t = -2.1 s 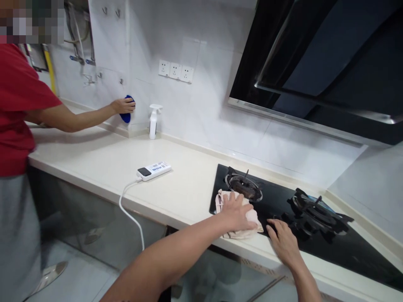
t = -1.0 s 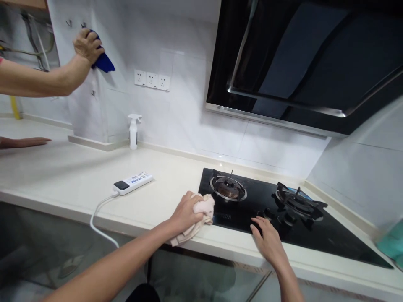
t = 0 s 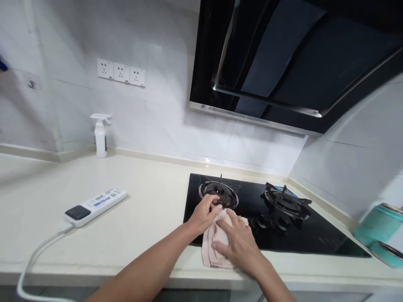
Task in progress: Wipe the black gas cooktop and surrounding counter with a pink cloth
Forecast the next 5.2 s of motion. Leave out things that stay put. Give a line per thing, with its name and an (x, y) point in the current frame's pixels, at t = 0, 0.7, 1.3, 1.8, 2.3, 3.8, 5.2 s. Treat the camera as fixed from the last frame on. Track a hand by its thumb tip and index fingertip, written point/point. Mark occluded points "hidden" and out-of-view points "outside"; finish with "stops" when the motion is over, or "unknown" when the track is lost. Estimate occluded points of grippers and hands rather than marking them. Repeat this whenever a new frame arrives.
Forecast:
pink cloth: (220, 241) (259, 180) (253, 198) (247, 208) (249, 210) (236, 226) (228, 238)
left hand: (219, 205)/(219, 199) (222, 211)/(224, 212) (218, 205)/(220, 210) (213, 200)/(214, 206) (211, 196)/(213, 200) (212, 198)/(211, 203) (210, 192)/(211, 197)
right hand: (219, 243)/(218, 223) (258, 174)/(260, 173) (249, 198)/(248, 195) (242, 208)/(245, 212) (238, 215)/(244, 222) (236, 221)/(238, 210) (232, 232)/(234, 229)

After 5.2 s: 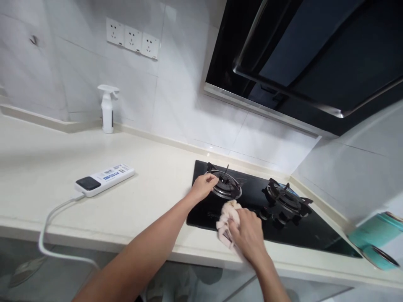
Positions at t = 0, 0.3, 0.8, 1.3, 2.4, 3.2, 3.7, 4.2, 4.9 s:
pink cloth: (229, 223) (209, 215) (211, 210) (194, 190) (185, 163) (169, 200) (163, 158) (184, 166) (160, 216)
left hand: (217, 179)/(217, 184) (215, 179)/(216, 182) (229, 219)/(225, 204) (202, 190)/(199, 179) (192, 162)/(188, 157) (175, 200)/(172, 189) (170, 156)/(163, 152) (194, 168)/(189, 162) (172, 220)/(170, 203)
right hand: (234, 219)/(236, 216) (204, 200)/(205, 193) (238, 208)/(235, 209) (212, 220)/(211, 225) (177, 224)/(177, 225) (182, 214)/(187, 222) (173, 229)/(177, 224) (188, 202)/(188, 212) (193, 198)/(193, 204)

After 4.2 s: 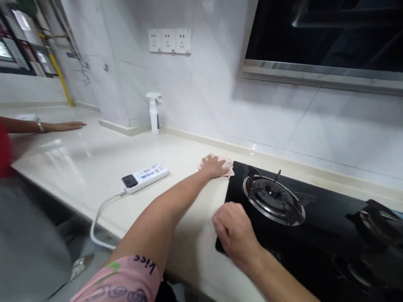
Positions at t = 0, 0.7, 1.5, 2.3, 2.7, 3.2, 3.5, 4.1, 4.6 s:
pink cloth: (219, 166) (186, 225) (171, 205) (140, 234) (181, 269) outside outside (178, 274) (196, 277)
left hand: (230, 169)/(225, 161) (198, 235)/(198, 210) (179, 207)/(179, 192) (135, 258)/(150, 222) (189, 301)/(203, 263) outside outside (149, 281)/(175, 234) (198, 223)/(199, 205)
right hand: (216, 219)/(216, 231) (225, 210)/(226, 217) (275, 276)/(273, 259) (279, 284)/(274, 266) (291, 287)/(283, 272) (330, 286)/(307, 270) outside/(306, 297) outside/(169, 253) (190, 295)/(190, 264)

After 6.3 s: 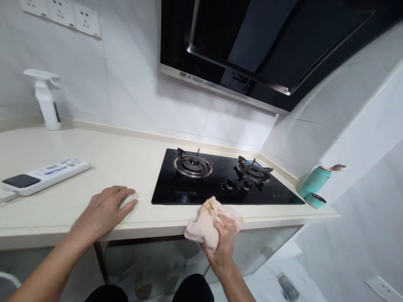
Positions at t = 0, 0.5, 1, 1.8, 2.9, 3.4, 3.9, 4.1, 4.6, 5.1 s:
pink cloth: (210, 223) (281, 212) (261, 205) (154, 223) (236, 217) (155, 221) (209, 218) (248, 213) (247, 218) (181, 218)
right hand: (205, 238)/(213, 223) (281, 205)/(288, 194) (254, 198)/(259, 192) (140, 233)/(150, 216) (224, 203)/(229, 199) (129, 237)/(133, 215) (204, 215)/(207, 205) (245, 204)/(249, 201) (234, 207)/(241, 199) (174, 204)/(177, 197)

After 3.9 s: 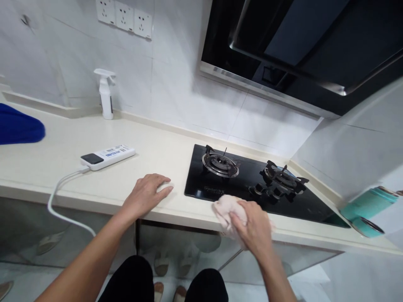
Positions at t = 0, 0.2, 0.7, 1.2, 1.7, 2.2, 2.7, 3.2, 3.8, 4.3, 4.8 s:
pink cloth: (233, 216) (275, 220) (274, 225) (208, 211) (232, 203) (200, 195) (193, 200) (235, 184) (244, 201) (308, 237) (314, 224)
right hand: (232, 212)/(235, 204) (274, 211)/(278, 208) (263, 211)/(270, 204) (207, 197)/(209, 191) (271, 196)/(271, 192) (186, 194)/(199, 175) (195, 201)/(193, 189) (232, 178)/(239, 168) (242, 199)/(242, 190) (307, 230)/(312, 226) (308, 213)/(319, 216)

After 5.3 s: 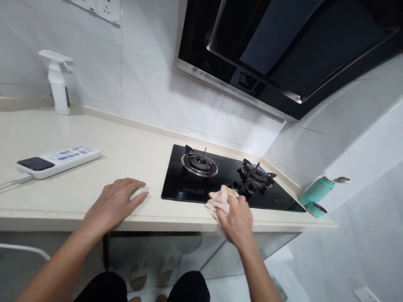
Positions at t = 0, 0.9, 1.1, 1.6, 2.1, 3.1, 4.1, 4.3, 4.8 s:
pink cloth: (222, 204) (235, 214) (228, 196) (171, 193) (195, 217) (286, 200) (171, 214) (156, 225) (237, 226)
left hand: (145, 192)/(145, 187) (145, 193)/(145, 187) (145, 193)/(145, 188) (146, 191)/(146, 188) (145, 190)/(144, 189) (140, 188)/(135, 184) (145, 192)/(143, 188) stops
right hand: (220, 209)/(224, 202) (233, 209)/(233, 204) (225, 193)/(225, 189) (169, 200)/(167, 187) (204, 225)/(199, 216) (281, 195)/(285, 193) (166, 233)/(173, 215) (157, 238)/(153, 234) (237, 236)/(238, 228)

